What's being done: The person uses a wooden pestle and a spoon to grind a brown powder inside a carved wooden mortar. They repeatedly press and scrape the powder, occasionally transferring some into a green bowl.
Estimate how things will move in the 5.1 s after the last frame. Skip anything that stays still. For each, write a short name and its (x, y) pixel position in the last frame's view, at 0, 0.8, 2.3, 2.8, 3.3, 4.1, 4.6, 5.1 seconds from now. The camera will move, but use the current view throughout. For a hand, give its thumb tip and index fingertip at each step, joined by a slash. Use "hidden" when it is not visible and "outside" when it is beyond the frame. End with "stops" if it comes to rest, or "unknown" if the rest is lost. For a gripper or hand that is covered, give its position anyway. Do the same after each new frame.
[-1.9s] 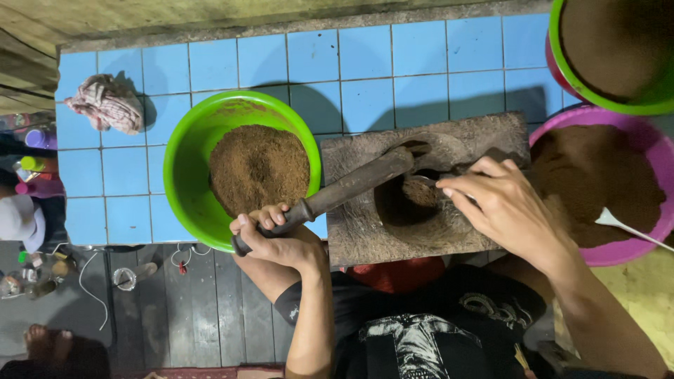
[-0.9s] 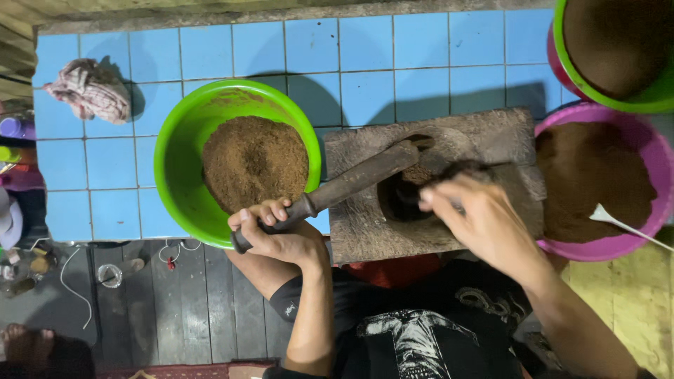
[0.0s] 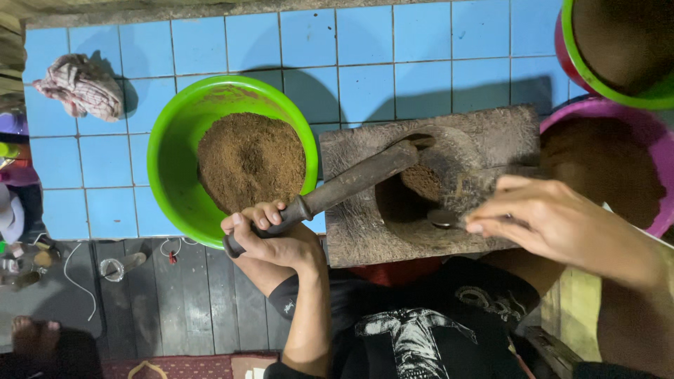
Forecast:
dark wooden pestle: (326, 195) (327, 194) (483, 197) (494, 200) (505, 214) (484, 193) (500, 214) (487, 204)
metal spoon: (474, 220) (485, 199) (546, 169) (546, 175) stops
left hand: (241, 219)/(243, 226) (241, 218)/(242, 224) (486, 214)/(463, 240) (488, 209)/(471, 240) (490, 231)/(483, 264) (490, 201)/(471, 225) (501, 236)/(469, 275) (490, 215)/(470, 250)
right hand: (480, 237)/(464, 225) (480, 211)/(488, 217) (597, 194)/(570, 184) (593, 198)/(568, 186) (587, 198)/(563, 186) (581, 199)/(560, 187) (583, 197)/(563, 185) (586, 201)/(566, 189)

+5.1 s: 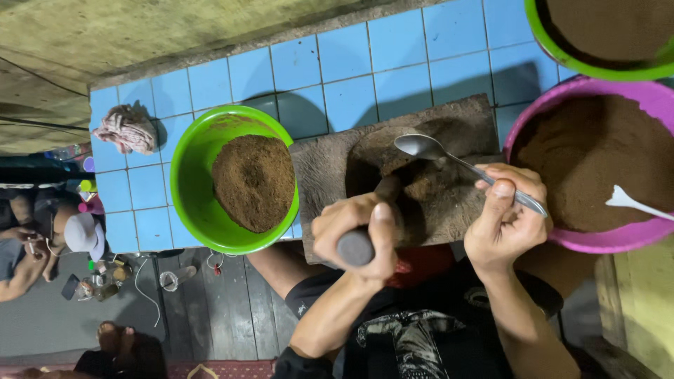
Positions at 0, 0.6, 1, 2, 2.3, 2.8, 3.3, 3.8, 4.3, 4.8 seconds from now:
dark wooden pestle: (383, 194) (387, 191) (393, 193) (377, 202) (383, 190) (382, 203) (375, 206) (372, 205) (385, 202) (390, 203)
metal spoon: (472, 168) (470, 167) (467, 172) (462, 171) (465, 173) (462, 177) (460, 173) (459, 171) (461, 179) (461, 180)
left hand: (379, 203)/(378, 236) (384, 201)/(385, 235) (411, 205)/(403, 229) (366, 213)/(372, 238) (381, 193)/(379, 223) (374, 211)/(375, 239) (373, 202)/(381, 229) (358, 215)/(367, 245) (372, 198)/(378, 230) (381, 202)/(381, 236)
right hand: (507, 185)/(497, 175) (505, 181)/(489, 175) (501, 187)/(491, 177) (496, 188)/(487, 178) (496, 190)/(487, 180) (493, 189)/(484, 178) (488, 182)/(473, 177) stops

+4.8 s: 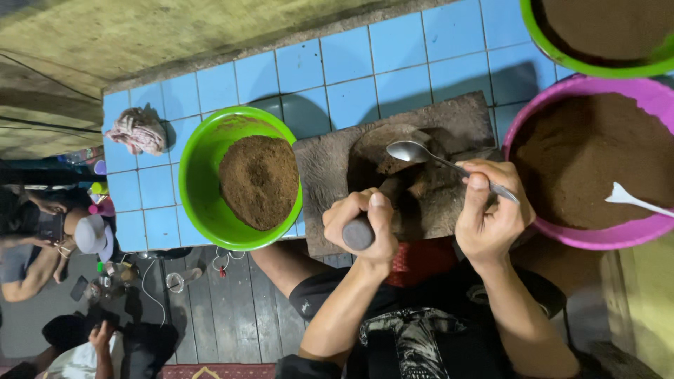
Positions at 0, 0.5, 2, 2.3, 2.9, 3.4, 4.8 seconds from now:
dark wooden pestle: (386, 191) (388, 189) (387, 191) (389, 188) (373, 180) (374, 186) (385, 185)
left hand: (377, 189)/(378, 222) (381, 194)/(386, 225) (383, 196)/(387, 222) (380, 203)/(390, 228) (367, 196)/(371, 209) (370, 198)/(378, 222) (394, 200)/(387, 228)

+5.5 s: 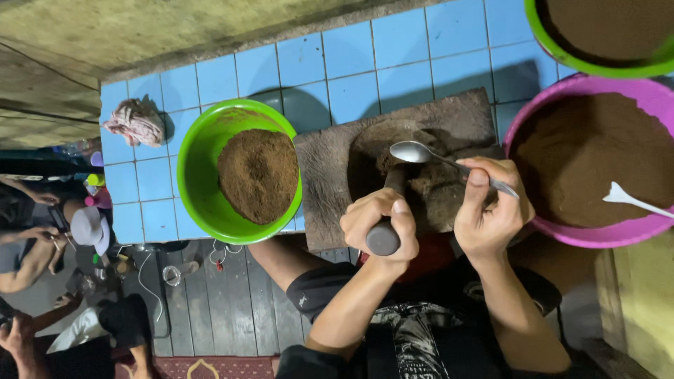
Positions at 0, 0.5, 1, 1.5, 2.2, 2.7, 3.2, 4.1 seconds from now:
dark wooden pestle: (394, 186) (389, 179) (375, 197) (382, 189) (385, 182) (385, 192) (376, 192) (363, 202)
left hand: (398, 200)/(401, 226) (394, 206)/(389, 233) (371, 218)/(380, 236) (374, 194)/(378, 221) (382, 195)/(378, 227) (395, 212)/(389, 237) (379, 206)/(373, 232) (373, 217)/(369, 246)

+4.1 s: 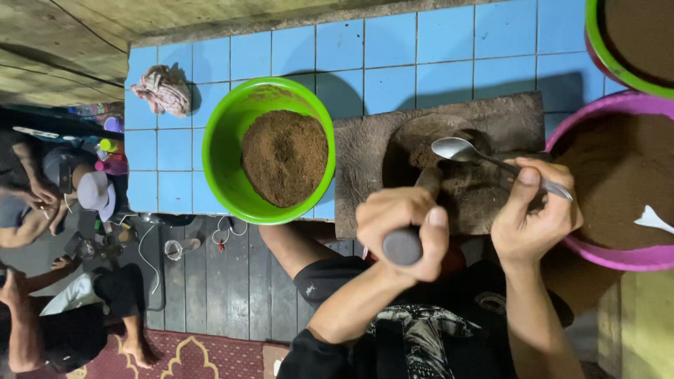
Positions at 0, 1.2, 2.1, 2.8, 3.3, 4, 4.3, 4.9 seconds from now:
dark wooden pestle: (425, 187) (431, 177) (438, 171) (439, 177) (447, 166) (438, 181) (427, 180) (425, 193)
metal spoon: (502, 165) (504, 163) (509, 162) (507, 162) (513, 160) (511, 161) (518, 156) (494, 166)
left hand: (439, 203)/(423, 234) (418, 171)/(409, 207) (441, 174)/(436, 202) (437, 186)/(432, 215) (443, 169)/(443, 193) (439, 187)/(435, 209) (417, 164)/(408, 198) (468, 187)/(441, 207)
right hand: (534, 172)/(522, 169) (538, 174)/(526, 167) (545, 171)/(532, 167) (541, 172)/(527, 166) (548, 170)/(533, 166) (537, 168)/(519, 162) (544, 171)/(528, 163) (525, 175)/(514, 168)

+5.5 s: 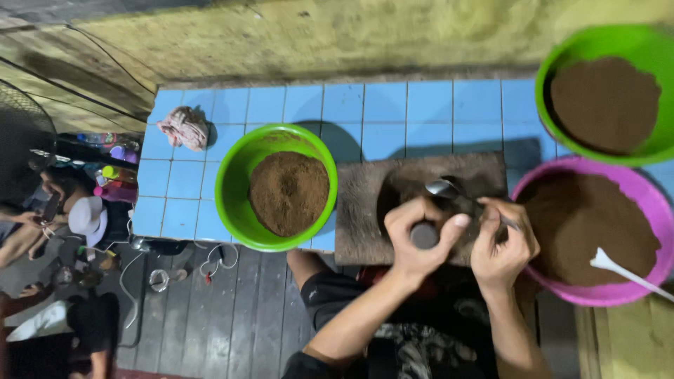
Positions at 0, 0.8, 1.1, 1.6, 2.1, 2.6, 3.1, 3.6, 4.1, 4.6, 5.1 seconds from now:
dark wooden pestle: (429, 221) (436, 229) (409, 223) (423, 222) (427, 214) (439, 215) (434, 225) (437, 221) (441, 219) (424, 213) (417, 225)
metal spoon: (473, 202) (471, 204) (470, 205) (468, 207) (475, 203) (481, 206) (481, 206) (495, 204) (493, 206) (482, 204) (476, 207)
left hand: (459, 220)/(440, 232) (473, 243)/(444, 246) (436, 218)/(415, 244) (453, 228)/(428, 244) (440, 217)/(423, 246) (442, 209)/(438, 237) (436, 233)/(423, 262) (428, 226)/(418, 255) (439, 222)/(425, 250) (424, 211)/(415, 240) (421, 230)/(420, 255)
right hand: (494, 208)/(483, 207) (487, 209)/(479, 207) (487, 208)/(476, 207) (481, 208)/(475, 205) (490, 206)/(481, 204) (494, 209)/(484, 205) (493, 209)/(483, 206) (514, 216)/(501, 207) (510, 212)/(497, 206) (505, 213)/(493, 207) (494, 212)/(484, 207)

